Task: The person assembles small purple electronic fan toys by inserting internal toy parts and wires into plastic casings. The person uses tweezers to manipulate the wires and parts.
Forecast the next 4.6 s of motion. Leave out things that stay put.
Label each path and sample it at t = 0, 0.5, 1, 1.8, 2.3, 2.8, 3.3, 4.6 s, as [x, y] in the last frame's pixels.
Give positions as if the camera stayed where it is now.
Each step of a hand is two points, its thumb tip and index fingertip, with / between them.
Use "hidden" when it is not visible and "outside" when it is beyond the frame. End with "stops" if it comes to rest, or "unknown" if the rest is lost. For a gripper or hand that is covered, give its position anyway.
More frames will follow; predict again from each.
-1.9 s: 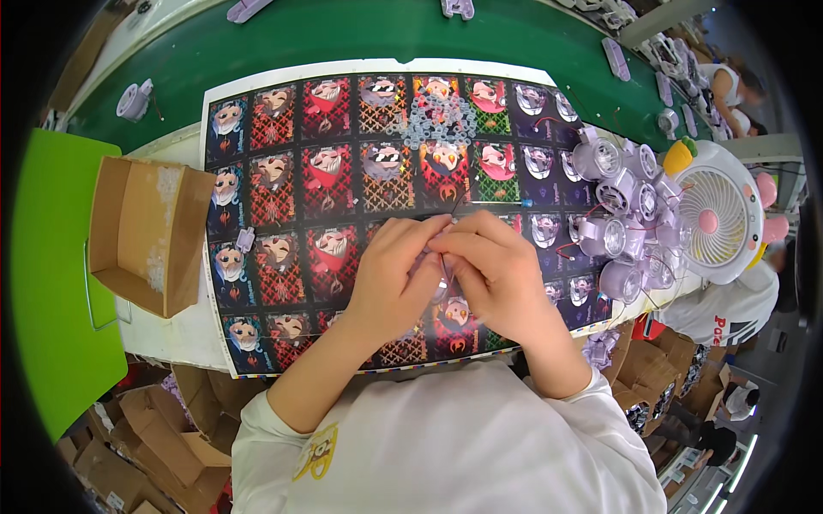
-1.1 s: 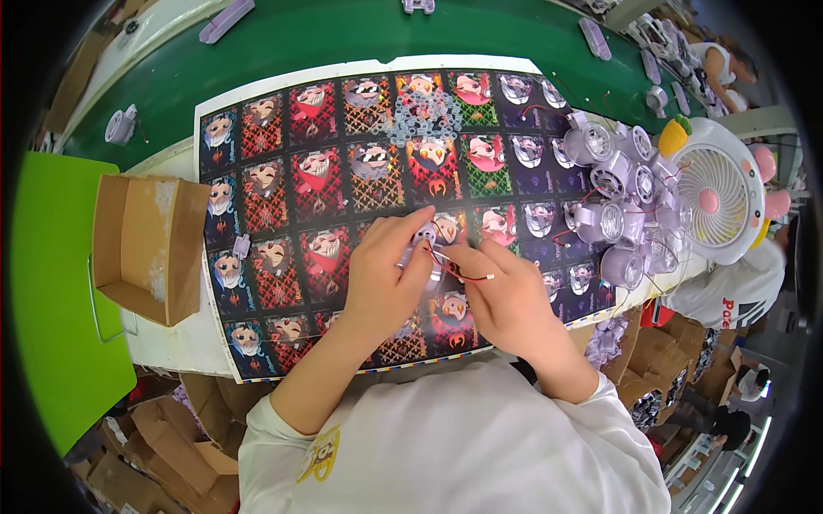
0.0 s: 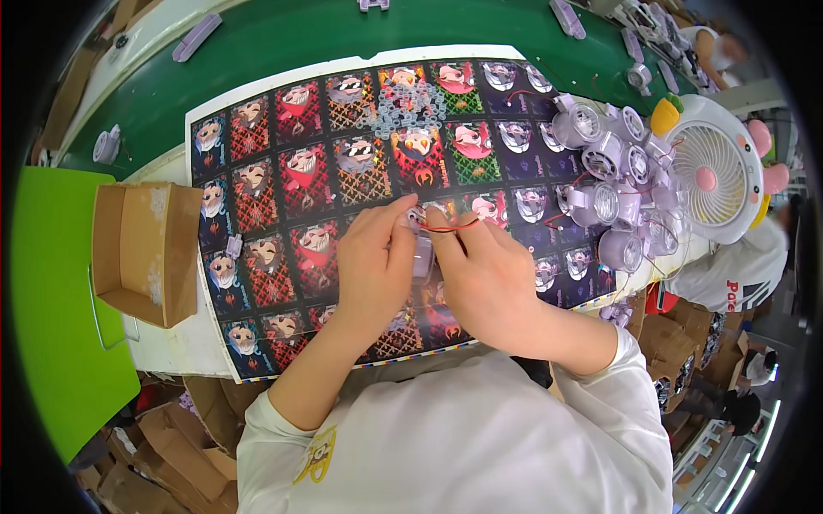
purple fan head casing with wires: [419, 251] [407, 241] [482, 12] outside stops
purple fan head casing with wires: [639, 77] [639, 77] [639, 77] [601, 28] [365, 284] [398, 272] hidden hidden
thin metal tool with blue handle: [427, 229] [507, 190] stops
left hand: [401, 221]/[409, 202] [395, 239]/[382, 189] [380, 233]/[374, 184] [386, 222]/[391, 204] [335, 253]/[349, 240] [391, 256]/[401, 238] [415, 264]/[429, 256] [438, 269]/[442, 244]
right hand: [453, 254]/[439, 212] [425, 269]/[430, 211] [433, 23]/[455, 14] [587, 41]/[603, 29] [496, 391]/[483, 373] [608, 491]/[628, 490] [431, 141]/[432, 135] [459, 253]/[462, 246]

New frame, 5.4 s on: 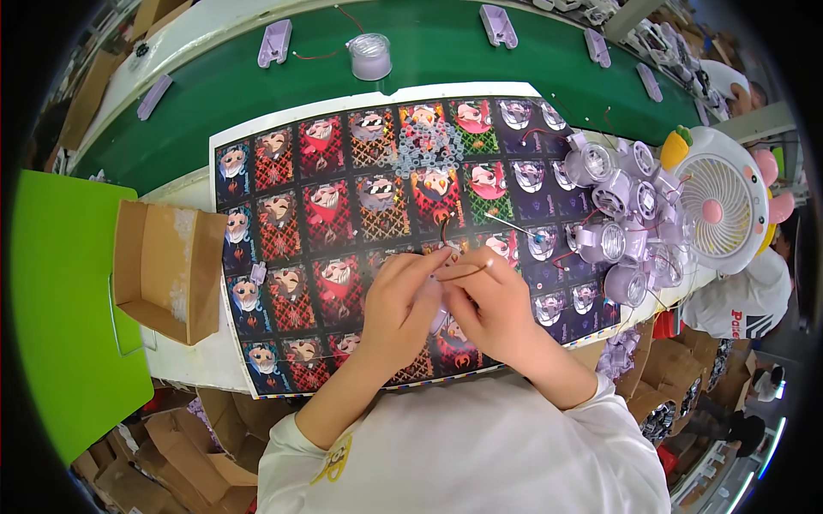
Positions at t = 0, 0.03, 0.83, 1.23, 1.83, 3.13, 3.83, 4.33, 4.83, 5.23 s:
purple fan head casing with wires: [440, 312] [440, 312] [440, 299] [442, 298] [441, 292] [425, 298] hidden hidden [433, 268] [429, 276]
thin metal tool with blue handle: [519, 229] [519, 229] [453, 282] [451, 282] [444, 265] hidden [513, 201] stops
left hand: [427, 285]/[442, 253] [428, 285]/[443, 254] [433, 289]/[441, 251] [435, 287]/[441, 255] [430, 285]/[435, 254] [395, 301]/[402, 283] [461, 330]/[463, 303] [467, 309]/[465, 298] [474, 310]/[474, 298] [477, 324]/[488, 302]
right hand: [449, 286]/[442, 274] [449, 286]/[443, 276] [459, 301]/[467, 296] [457, 294]/[454, 286] [468, 270]/[465, 267] [460, 238]/[441, 225] [502, 254]/[508, 239] [497, 325]/[494, 318] [505, 308]/[502, 273] [498, 312]/[492, 286]

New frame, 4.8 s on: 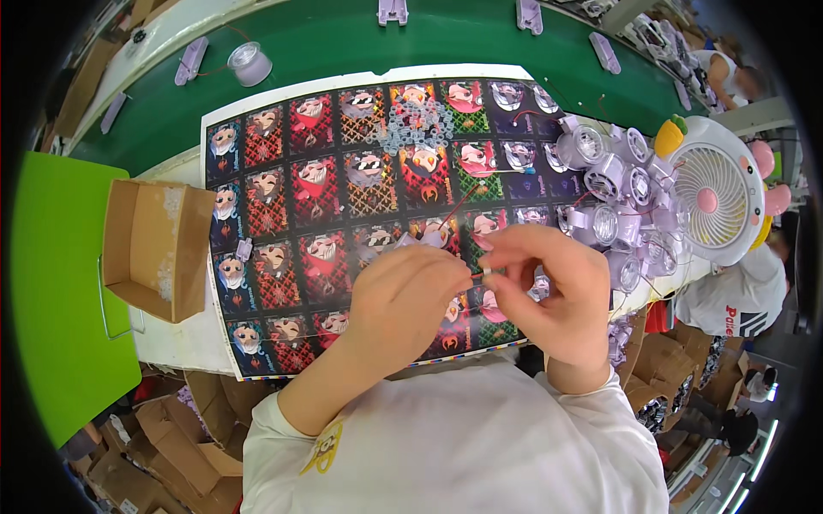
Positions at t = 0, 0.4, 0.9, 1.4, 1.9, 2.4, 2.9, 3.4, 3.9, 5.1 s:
purple fan head casing with wires: [419, 242] [416, 250] [443, 259] [442, 268] [441, 260] [440, 262] [441, 265] [445, 263] outside [234, 74]
thin metal tool with blue handle: [504, 170] [504, 170] [504, 170] [504, 170] [469, 225] [453, 254] [456, 248] [454, 235] [544, 148] [544, 148]
left hand: [461, 287]/[462, 273] [465, 302]/[476, 278] [435, 260]/[442, 233] [433, 261]/[443, 226] [425, 258]/[442, 229] [434, 258]/[441, 224] [429, 249]/[440, 219] [426, 255]/[437, 224] [361, 38]/[361, 27] [411, 278]/[421, 264]
right hand: [493, 284]/[490, 246] [487, 289]/[480, 259] [500, 218]/[484, 217] [457, 249]/[450, 242] [487, 237]/[490, 230] [459, 271]/[457, 259] [463, 261]/[460, 249] [484, 240]/[481, 235] [598, 235]/[612, 204] [451, 148]/[452, 143]

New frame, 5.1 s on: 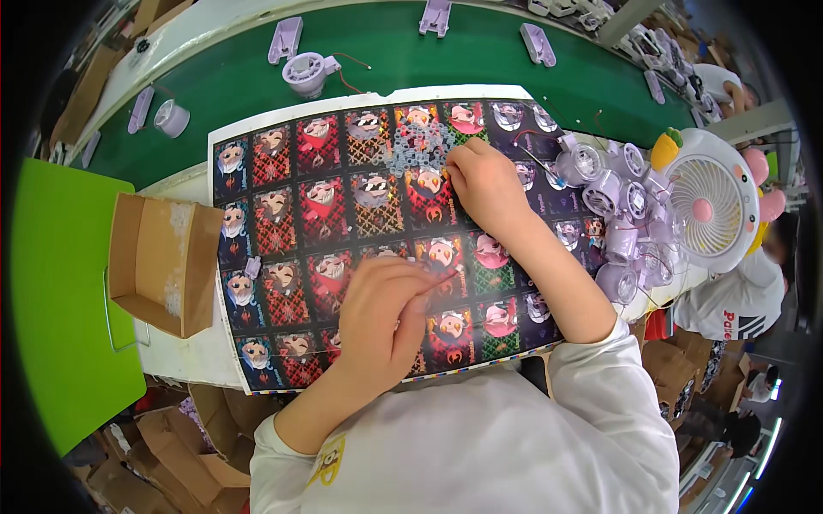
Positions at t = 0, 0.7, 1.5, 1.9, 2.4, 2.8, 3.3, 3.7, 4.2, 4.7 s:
purple fan head casing with wires: hidden [421, 274] hidden hidden [421, 283] [433, 298] stops
thin metal tool with blue handle: [540, 162] [540, 162] [540, 162] [540, 162] [540, 162] [540, 162] [494, 227] [445, 291] [442, 278] [445, 277]
left hand: [417, 296]/[427, 283] [460, 286]/[464, 271] [463, 291]/[461, 269] [445, 280]/[443, 261] [401, 280]/[404, 240] [420, 287]/[426, 251] [425, 283]/[437, 252] [425, 285]/[434, 255] [425, 277]/[433, 250] [426, 277]/[433, 252]
right hand: [452, 167]/[453, 162] [486, 285]/[488, 248] [481, 279]/[478, 230] [508, 248]/[509, 224] [446, 278]/[435, 264] [442, 280]/[436, 269] [534, 173]/[538, 167] [457, 306]/[456, 291] [460, 301]/[448, 275] [456, 302]/[445, 269]

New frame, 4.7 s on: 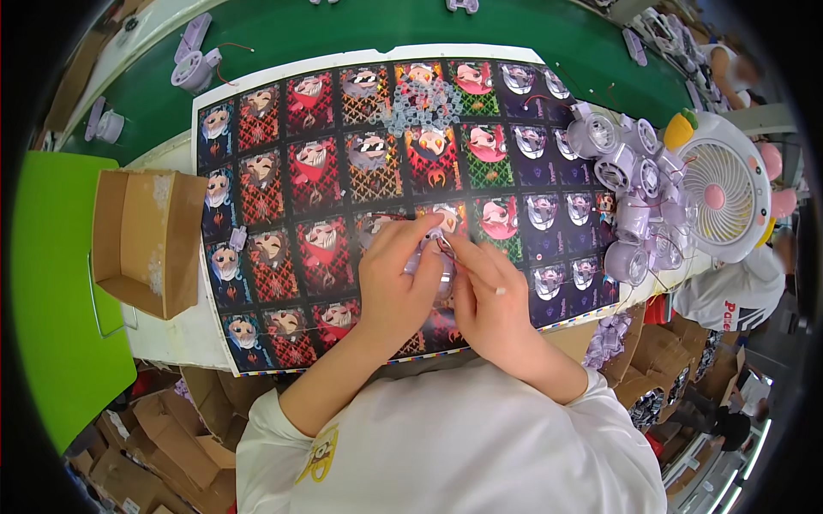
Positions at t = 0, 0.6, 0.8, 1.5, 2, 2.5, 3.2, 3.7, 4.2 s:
purple fan head casing with wires: [438, 266] [437, 263] [464, 266] [439, 256] [372, 271] [378, 250] [387, 222] [432, 238] [438, 250]
thin metal tool with blue handle: [449, 248] [438, 233] [460, 216] [524, 167] [524, 167] [524, 167] [524, 167] [524, 167] [511, 169]
left hand: [427, 247]/[436, 220] [423, 249]/[431, 221] [423, 253]/[437, 228] [415, 254]/[427, 220] [423, 301]/[453, 289] [440, 270]/[449, 249] [458, 286]/[465, 262] [441, 243]/[450, 212] [439, 245]/[454, 210]
right hand: [459, 276]/[449, 240] [485, 239]/[456, 220] [478, 249]/[467, 237] [444, 294]/[443, 254] [426, 139]/[427, 131] [477, 266]/[475, 242] [480, 270]/[480, 260] [474, 232]/[461, 218] [520, 186]/[517, 166]

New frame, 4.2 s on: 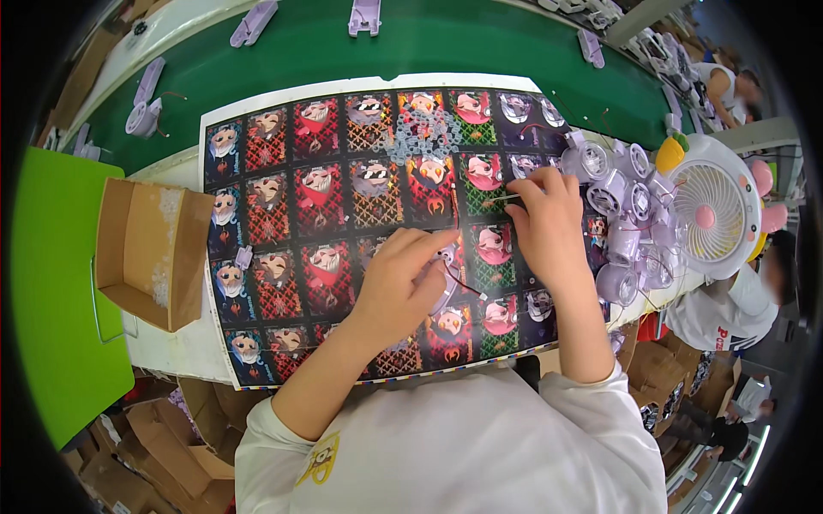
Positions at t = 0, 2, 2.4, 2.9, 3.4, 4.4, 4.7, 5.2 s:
purple fan head casing with wires: [442, 280] [459, 47] [483, 49] stops
small purple plastic part: [243, 257] hidden [286, 275] [466, 265] [516, 292] [480, 335] hidden hidden
small open cardboard box: [152, 252] [152, 252] [152, 252] [154, 228] [197, 212] [209, 213] stops
left hand: [437, 269]/[452, 236] [264, 260]/[248, 235] [312, 278]/[281, 259] [210, 278]/[195, 275] [243, 284]/[224, 275] [459, 351]/[475, 305] [432, 291]/[448, 260] [419, 263]/[426, 252]
right hand: [515, 212]/[512, 194] [455, 88]/[451, 25] [337, 214]/[319, 178] [467, 257]/[444, 254] [509, 282]/[496, 276] [478, 293]/[439, 307] [660, 326]/[656, 317] [714, 277]/[706, 268]

